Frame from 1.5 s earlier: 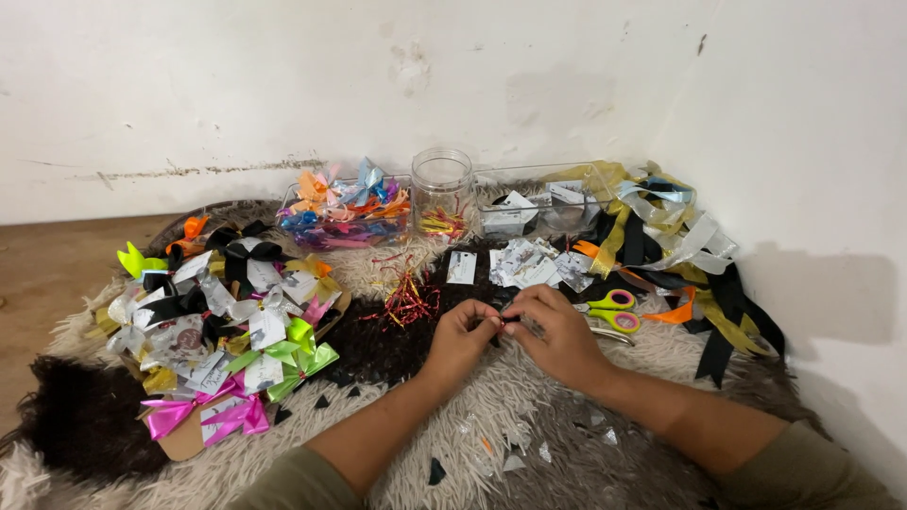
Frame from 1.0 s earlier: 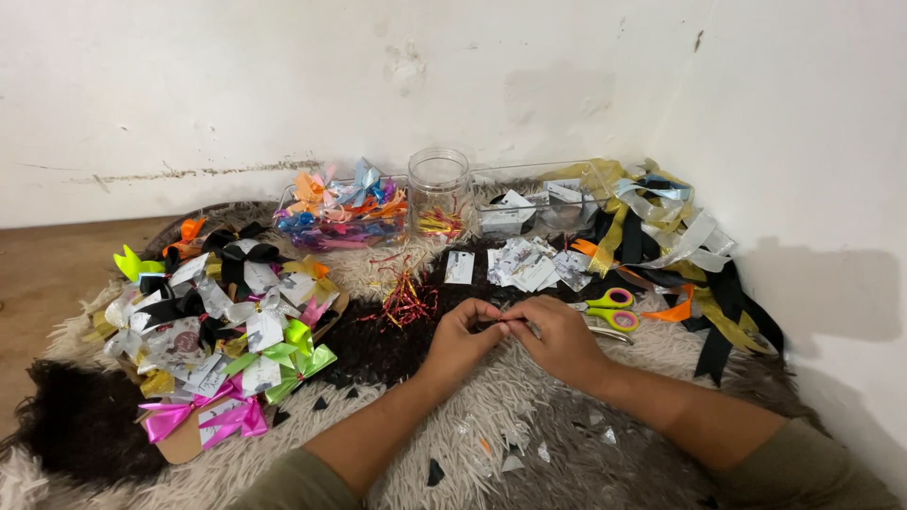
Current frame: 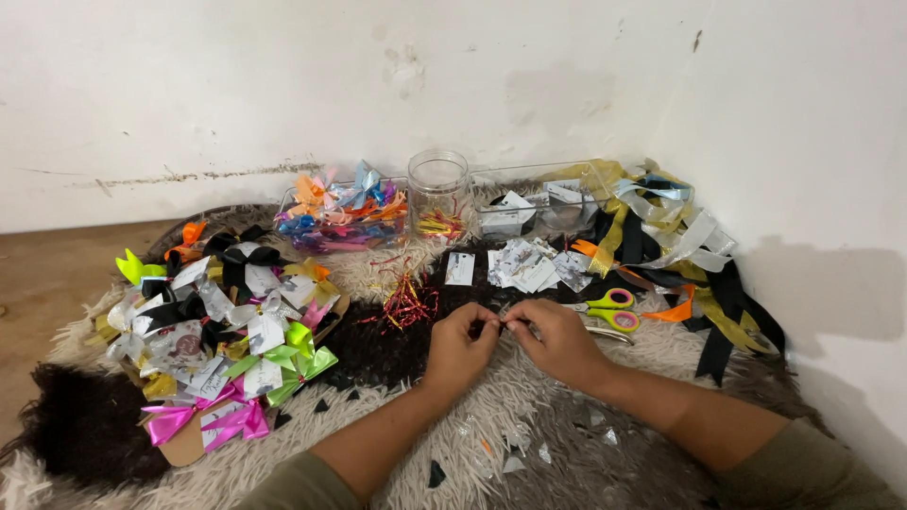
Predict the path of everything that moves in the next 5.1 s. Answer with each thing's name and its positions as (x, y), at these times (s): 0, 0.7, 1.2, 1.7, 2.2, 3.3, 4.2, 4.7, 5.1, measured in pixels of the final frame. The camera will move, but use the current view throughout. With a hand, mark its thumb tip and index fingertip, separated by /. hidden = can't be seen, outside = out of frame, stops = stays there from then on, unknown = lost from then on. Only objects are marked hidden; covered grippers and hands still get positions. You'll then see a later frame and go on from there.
left hand: (491, 328)/(497, 327) (498, 321)/(503, 314) (491, 317)/(492, 316) (504, 321)/(499, 308) (502, 330)/(500, 333) (503, 334)/(500, 329) (492, 321)/(501, 329) (499, 332)/(502, 318) (493, 330)/(500, 329)

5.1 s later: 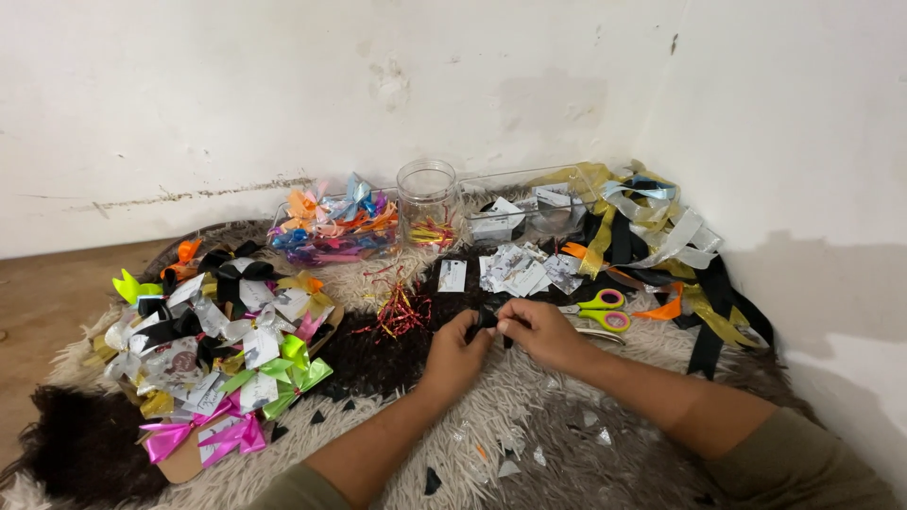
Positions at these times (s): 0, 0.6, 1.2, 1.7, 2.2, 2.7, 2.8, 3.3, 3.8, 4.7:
small black ribbon bow: (492, 317) (520, 265) (518, 265) (507, 278) (515, 272) (502, 288) (504, 284) (517, 272) (516, 272) (503, 284)
white paper tag: (452, 276) (452, 276) (464, 270) (491, 297) (489, 294) (495, 309) (495, 304) (500, 306) (502, 306) (494, 302)
left hand: (486, 333)/(493, 331) (484, 317)/(490, 308) (464, 283)/(453, 258) (502, 319)/(482, 273) (480, 295)/(488, 281) (495, 290)/(504, 289) (501, 301)/(513, 295) (501, 307)/(513, 296) (505, 309)/(514, 294) (497, 304)/(504, 297)
right hand: (503, 327)/(502, 330) (529, 275)/(527, 278) (531, 275)/(527, 276) (518, 286)/(516, 282) (526, 280)/(523, 280) (510, 294)/(507, 293) (512, 292)/(508, 291) (528, 278)/(526, 283) (526, 281)/(525, 287) (512, 297)/(511, 292)

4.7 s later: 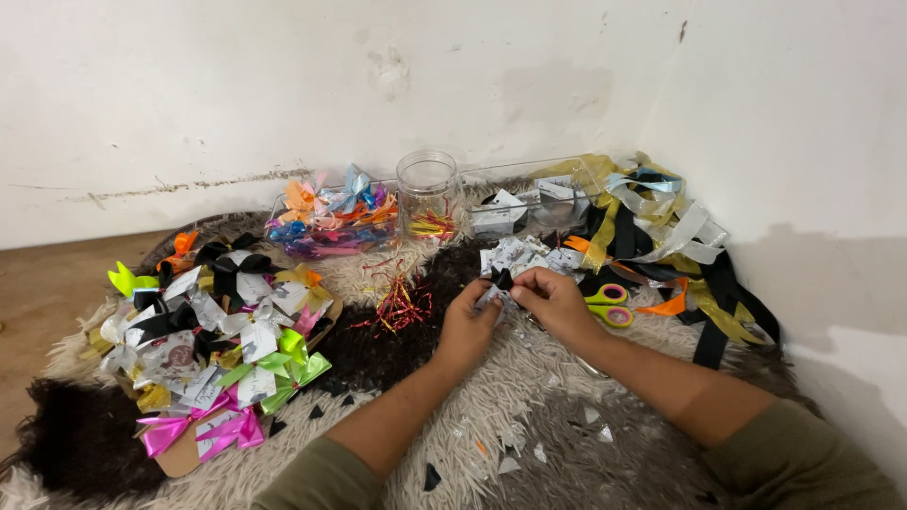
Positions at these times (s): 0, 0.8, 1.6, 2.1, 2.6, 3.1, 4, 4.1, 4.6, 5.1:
white paper tag: (495, 299) (491, 302) (499, 312) (498, 322) (496, 321) (498, 318) (499, 317) (499, 317) (497, 318) (508, 319)
left hand: (497, 301)/(504, 293) (496, 307)/(501, 297) (502, 306)/(503, 288) (508, 307)/(499, 284) (502, 301)/(493, 280) (506, 303)/(492, 274) (502, 301)/(494, 274) (502, 302)/(496, 275) (493, 292)/(495, 287) (505, 297)/(499, 293)

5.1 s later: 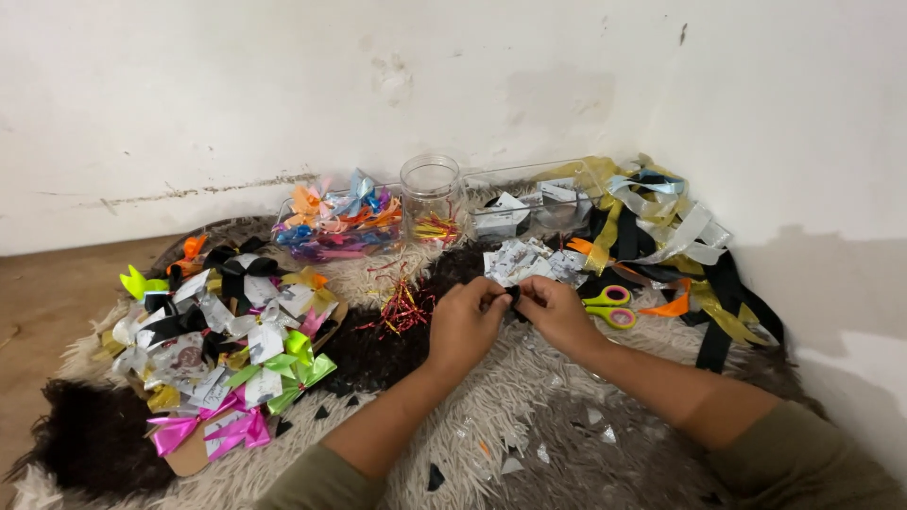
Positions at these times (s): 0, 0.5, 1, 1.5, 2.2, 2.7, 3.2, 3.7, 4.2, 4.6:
right hand: (513, 299)/(510, 299) (519, 312)/(517, 313) (521, 291)/(516, 280) (521, 299)/(516, 282) (520, 307)/(522, 311) (515, 314)/(527, 324) (508, 323)/(511, 329) (512, 307)/(515, 308) (512, 308)/(518, 295) (516, 312)/(518, 317)

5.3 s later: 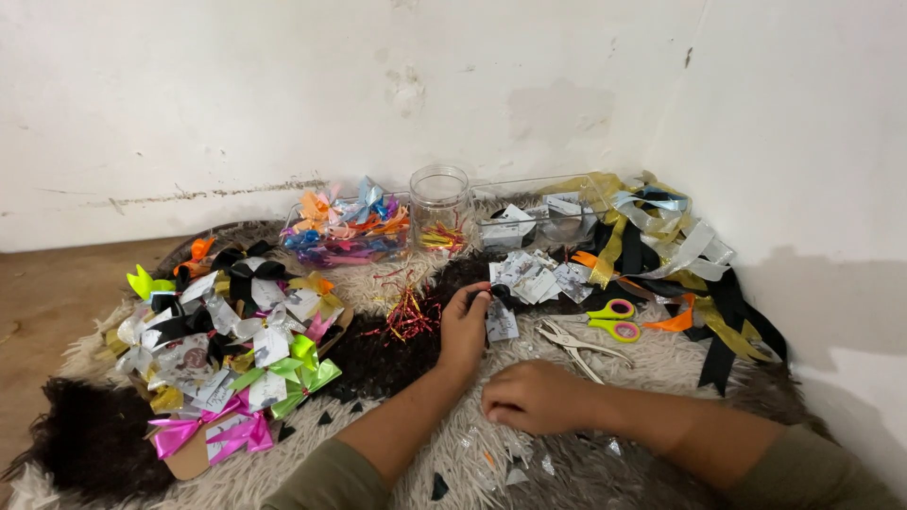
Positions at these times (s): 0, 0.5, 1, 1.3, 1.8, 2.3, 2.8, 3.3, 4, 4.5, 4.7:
small black ribbon bow: (493, 293) (472, 272) (257, 227) (256, 236) (254, 250) (253, 264) stops
white paper tag: (500, 322) (483, 302) (283, 244) (256, 260) (275, 258) hidden hidden hidden hidden hidden hidden
sheer silver-white ribbon strip: (689, 251) (689, 251) (689, 251) (689, 251) (689, 251) (689, 251) (689, 251) (686, 201) (521, 298) (529, 281) (517, 266)
left hand: (484, 298)/(490, 287) (475, 287)/(474, 274) (257, 244)/(242, 230) (234, 262)/(232, 256) (243, 246)/(236, 243) (458, 293)/(460, 290) (520, 346)/(525, 348) (530, 338)/(524, 287) (485, 311)/(497, 303) (515, 319)/(504, 318) (499, 300)/(477, 311)
right hand: (497, 415)/(498, 416) (497, 414)/(499, 411) (497, 412)/(499, 411) (495, 412)/(498, 411) (495, 412)/(500, 412) (496, 414)/(497, 413) (585, 269)/(571, 264) (600, 230)/(604, 232) (558, 296)/(559, 296) (574, 266)/(580, 268) (552, 277)/(567, 268)

